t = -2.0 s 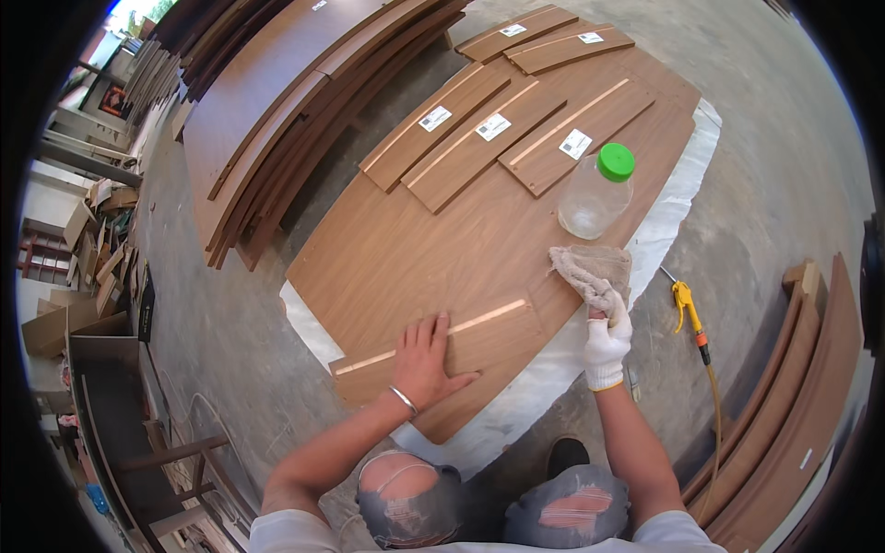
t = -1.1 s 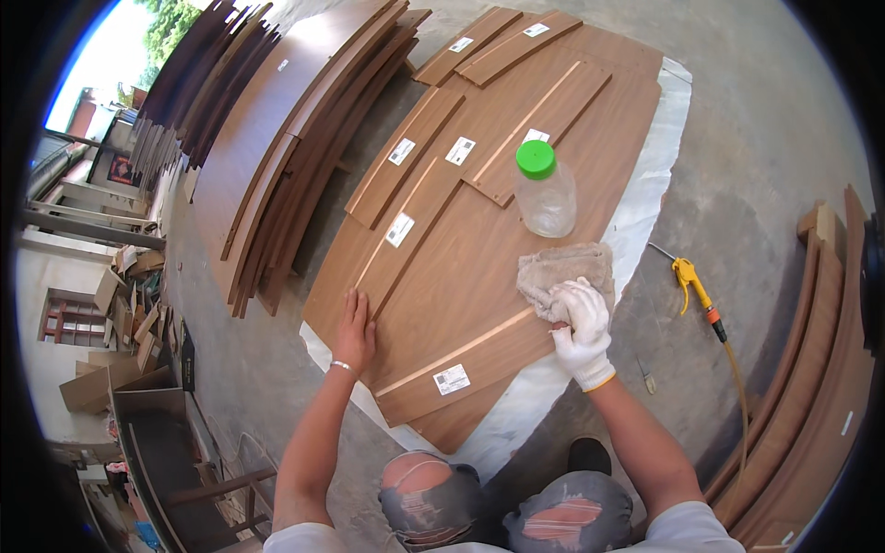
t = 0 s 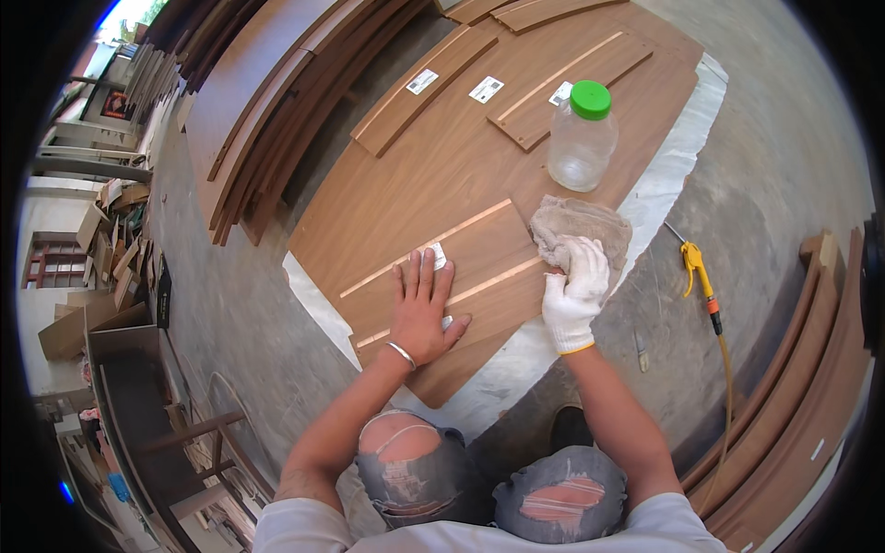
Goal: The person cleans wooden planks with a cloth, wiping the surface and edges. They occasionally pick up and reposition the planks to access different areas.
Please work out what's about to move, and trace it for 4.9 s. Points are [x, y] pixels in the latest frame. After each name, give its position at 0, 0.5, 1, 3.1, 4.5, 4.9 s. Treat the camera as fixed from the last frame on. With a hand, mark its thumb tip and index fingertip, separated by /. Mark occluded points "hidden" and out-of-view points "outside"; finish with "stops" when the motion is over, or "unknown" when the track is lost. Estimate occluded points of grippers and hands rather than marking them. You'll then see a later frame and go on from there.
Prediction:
beige cleaning cloth: [579, 235] [648, 260] [653, 286] [693, 286] [532, 215] [494, 219]
clear bottle with green cap: [582, 138] [582, 138] [582, 138] [618, 205] [398, 138] [404, 137]
grooved wooden plank with label: [436, 263] [413, 259] [420, 263] stops
left hand: [464, 318]/[445, 261] [445, 303]/[425, 252] [466, 290]/[442, 244] [644, 212]/[643, 207] [414, 178]/[384, 154] [393, 292]/[370, 257]
right hand: [555, 271]/[563, 240] [698, 274]/[680, 248] [689, 303]/[675, 270] [744, 299]/[704, 254] [515, 272]/[525, 238] [488, 277]/[481, 220]

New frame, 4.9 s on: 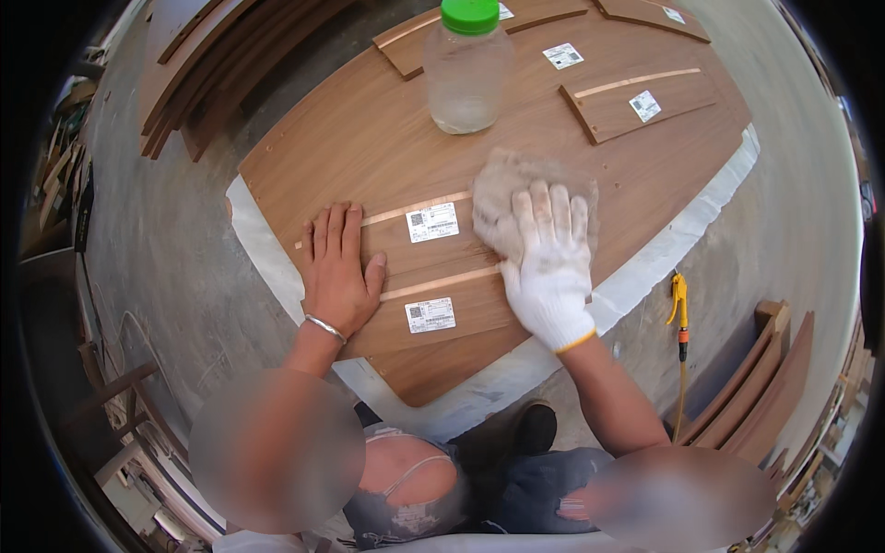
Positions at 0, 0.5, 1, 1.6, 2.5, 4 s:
beige cleaning cloth: [528, 200] [519, 246] [547, 233] [571, 253] [589, 244] [319, 297]
left hand: [371, 256]/[350, 206] [371, 248]/[349, 202] [379, 240]/[358, 198] [380, 238]/[360, 196] [375, 241]/[358, 199] [541, 297]/[530, 236]
right hand: [500, 263]/[516, 197] [511, 296]/[510, 235] [519, 284]/[532, 228] [530, 317]/[551, 262] [561, 289]/[589, 241] [348, 330]/[308, 305]

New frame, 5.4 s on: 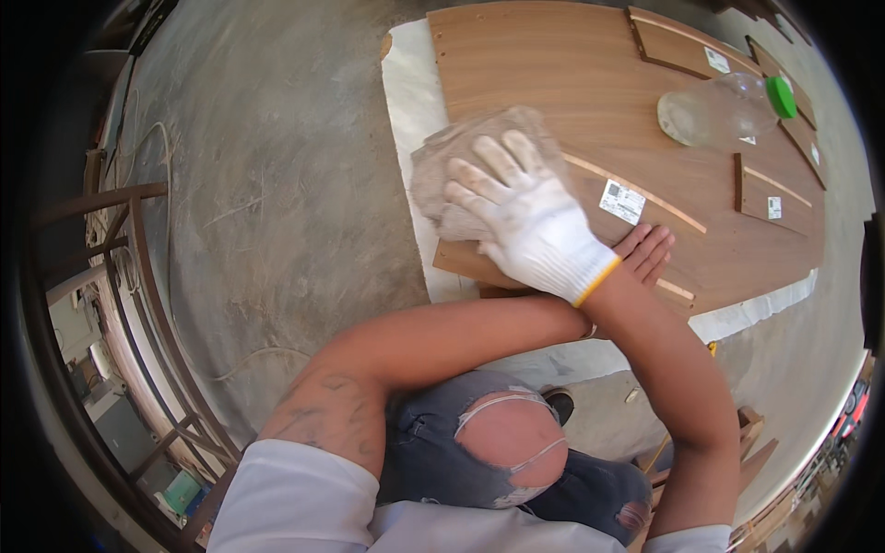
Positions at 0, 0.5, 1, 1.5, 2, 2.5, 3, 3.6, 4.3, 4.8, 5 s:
beige cleaning cloth: [481, 169] [538, 193] [390, 207] [714, 265] [500, 229] [447, 262] [676, 344] [519, 154] [456, 232] [538, 112] [648, 172]
left hand: [648, 299]/[668, 250] [645, 310]/[667, 250] [629, 308]/[659, 247] [531, 200]/[546, 168] [497, 153]/[515, 115] [486, 152]/[504, 110] [488, 154]/[507, 110] [622, 315]/[646, 259] [630, 305]/[651, 261] [616, 319]/[628, 264] [611, 323]/[630, 256]
right hand: [495, 241]/[469, 193] [546, 263]/[523, 216] [405, 227]/[413, 190] [700, 301]/[705, 272] [488, 301]/[470, 254] [442, 321]/[423, 295] [656, 387]/[659, 356] [559, 259]/[542, 199] [464, 282]/[429, 264] [545, 175]/[539, 146] [649, 230]/[651, 205]

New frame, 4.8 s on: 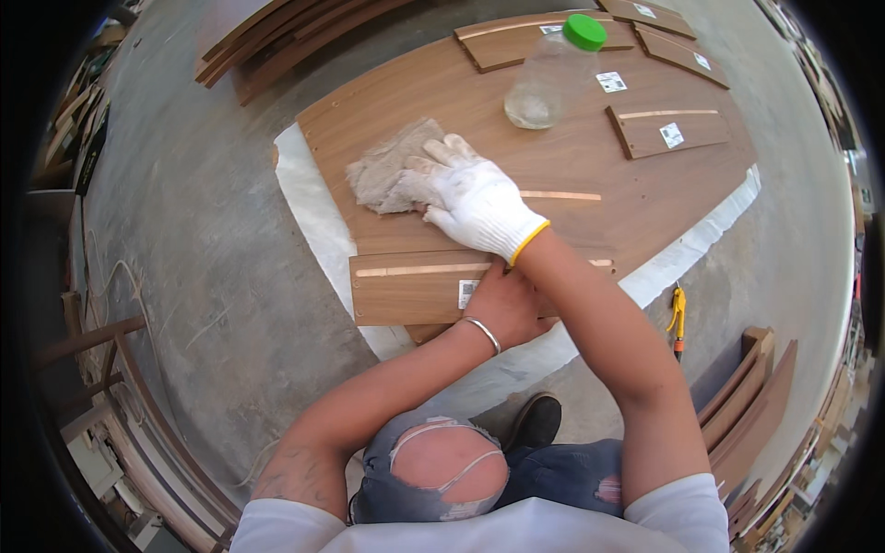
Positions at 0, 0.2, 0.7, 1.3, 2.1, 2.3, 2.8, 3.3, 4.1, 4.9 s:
beige cleaning cloth: [397, 167] [520, 169] [574, 288] [568, 253] [475, 235] [468, 233] [480, 237] [604, 231] [611, 247] [610, 248]
left hand: [553, 311]/[545, 257] [551, 316]/[541, 249] [532, 316]/[538, 258] [395, 236]/[398, 199] [388, 239]/[379, 195] [386, 242]/[379, 196] [399, 246]/[388, 197] [405, 255]/[397, 208] [440, 313]/[437, 272] [428, 315]/[428, 277]
right hand: [424, 216]/[409, 194] [544, 219]/[535, 196] [571, 354]/[566, 320] [547, 321]/[566, 275] [448, 285]/[454, 241] [453, 275]/[449, 236] [454, 291]/[456, 241] [582, 279]/[600, 232] [600, 300]/[608, 247] [597, 300]/[609, 247]

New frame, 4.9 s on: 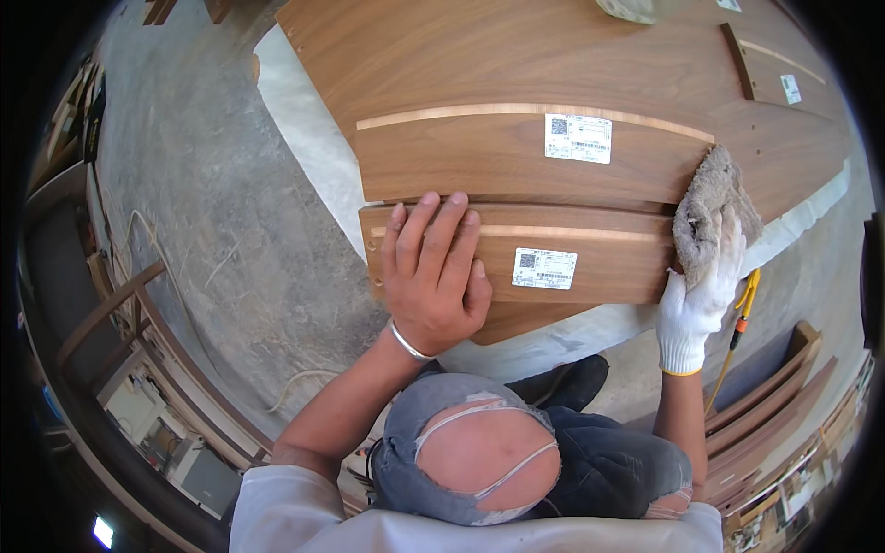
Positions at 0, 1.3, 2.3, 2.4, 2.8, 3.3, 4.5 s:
beige cleaning cloth: [712, 210] [515, 198] [451, 172] [504, 166] [719, 212] [705, 331] [698, 319]
grooved wooden plank with label and holes: [523, 256] [523, 256] [523, 256] [523, 256] [554, 256] [570, 260] [588, 259]
left hand: [469, 264]/[472, 214] [415, 233]/[371, 174] [396, 228]/[360, 179] [395, 229]/[355, 179] [397, 230]/[354, 179] [460, 249]/[454, 189] [404, 248]/[411, 195]
right hand: [683, 269]/[714, 210] [511, 284]/[485, 219] [444, 254]/[420, 205] [501, 250]/[477, 199] [693, 272]/[716, 215] [706, 351]/[714, 331] [717, 353]/[713, 332]

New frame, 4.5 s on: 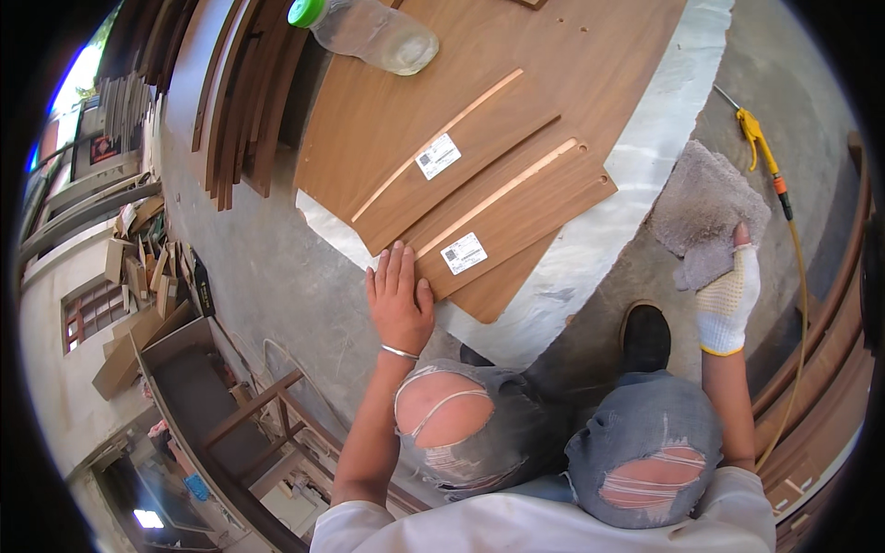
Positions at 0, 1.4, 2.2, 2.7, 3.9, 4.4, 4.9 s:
beige cleaning cloth: [707, 212] [512, 70] stops
grooved wooden plank with label and holes: [498, 221] [515, 271] [565, 206] [534, 218] [525, 193] [537, 204] [553, 207]
small metal scraper blade: [707, 233] [707, 233] [707, 233] [707, 233] [710, 227] [720, 218] [671, 127]
left hand: [422, 282]/[406, 247] [482, 306]/[473, 241] [504, 256]/[519, 200] [512, 290]/[496, 222] [523, 252]/[490, 187] [537, 252]/[525, 186] [527, 232]/[517, 173]
right hand: [744, 230]/[729, 213] [551, 106]/[530, 39] [558, 273]/[557, 264] [550, 286]/[538, 282] [709, 239]/[717, 220] [726, 215]/[724, 209] [691, 137]/[687, 144]

